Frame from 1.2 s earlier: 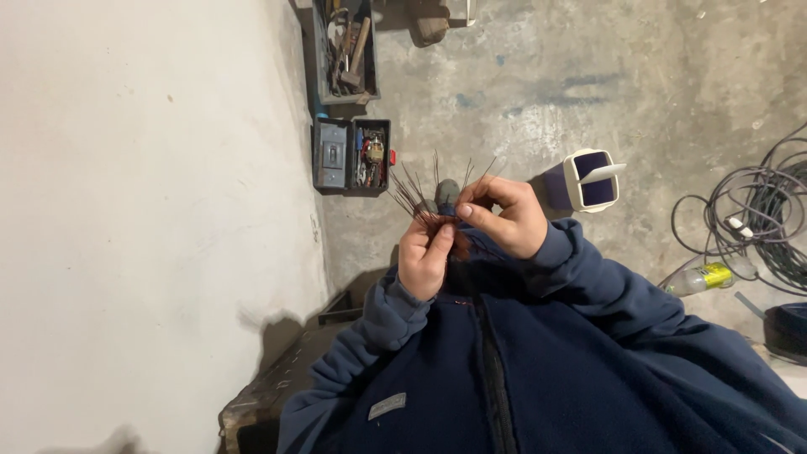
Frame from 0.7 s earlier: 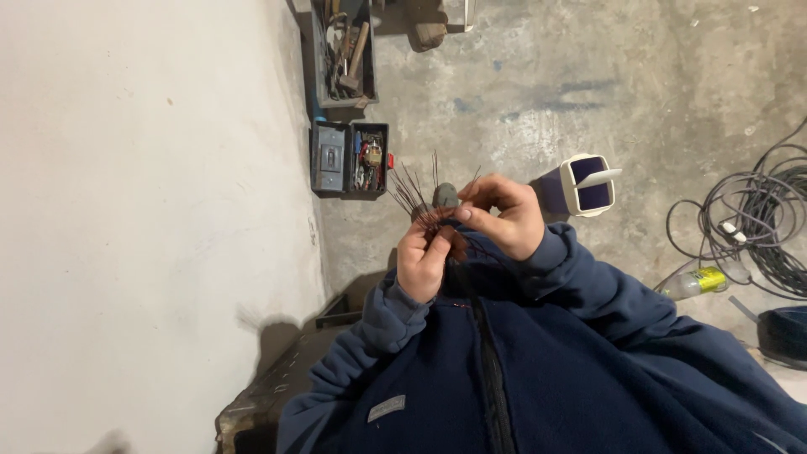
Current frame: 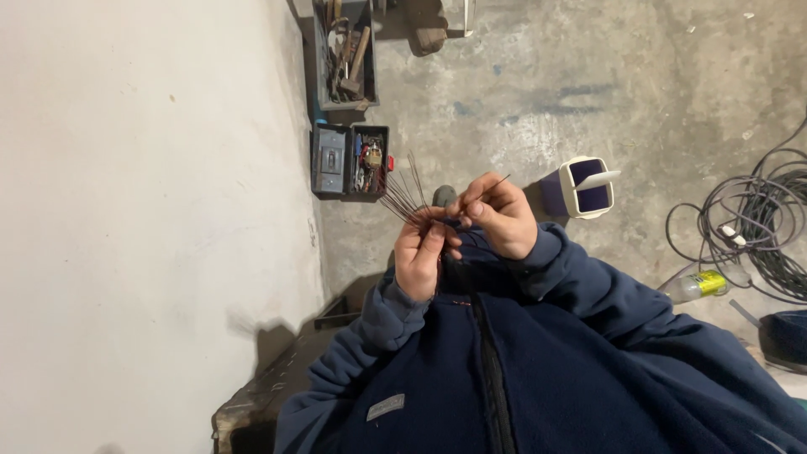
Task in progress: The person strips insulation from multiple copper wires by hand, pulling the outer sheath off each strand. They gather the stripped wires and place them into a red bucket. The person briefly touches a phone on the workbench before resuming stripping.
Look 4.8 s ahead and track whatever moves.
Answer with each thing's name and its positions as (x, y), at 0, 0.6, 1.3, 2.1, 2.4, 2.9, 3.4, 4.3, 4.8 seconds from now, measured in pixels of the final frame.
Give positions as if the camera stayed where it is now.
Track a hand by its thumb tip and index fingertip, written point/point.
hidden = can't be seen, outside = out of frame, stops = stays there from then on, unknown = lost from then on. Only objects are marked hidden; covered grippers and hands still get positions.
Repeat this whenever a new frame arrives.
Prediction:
left hand: (439, 227)/(446, 213) (445, 231)/(447, 224) (434, 229)/(437, 221) (447, 237)/(449, 232) (448, 234)/(452, 230) (446, 235)/(453, 229) (438, 233)/(450, 223) (438, 233)/(447, 228) (441, 228)/(450, 232)
right hand: (475, 207)/(471, 199) (448, 216)/(444, 218) (450, 218)/(450, 220) (450, 225)/(437, 207) (447, 219)/(444, 220) (454, 207)/(453, 212) (464, 209)/(456, 212) (446, 219)/(444, 206) (444, 224)/(449, 216)

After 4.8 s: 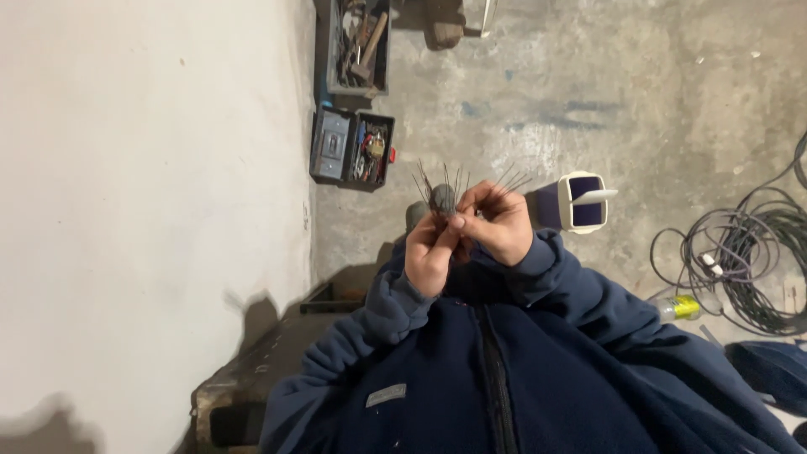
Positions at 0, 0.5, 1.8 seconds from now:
bundle of thin copper wires: (445, 216) (441, 216) (457, 201)
left hand: (455, 221)/(462, 227) (447, 226)/(450, 209) (452, 199)/(450, 200)
right hand: (459, 218)/(464, 211) (466, 203)/(470, 201) (475, 202)/(468, 188)

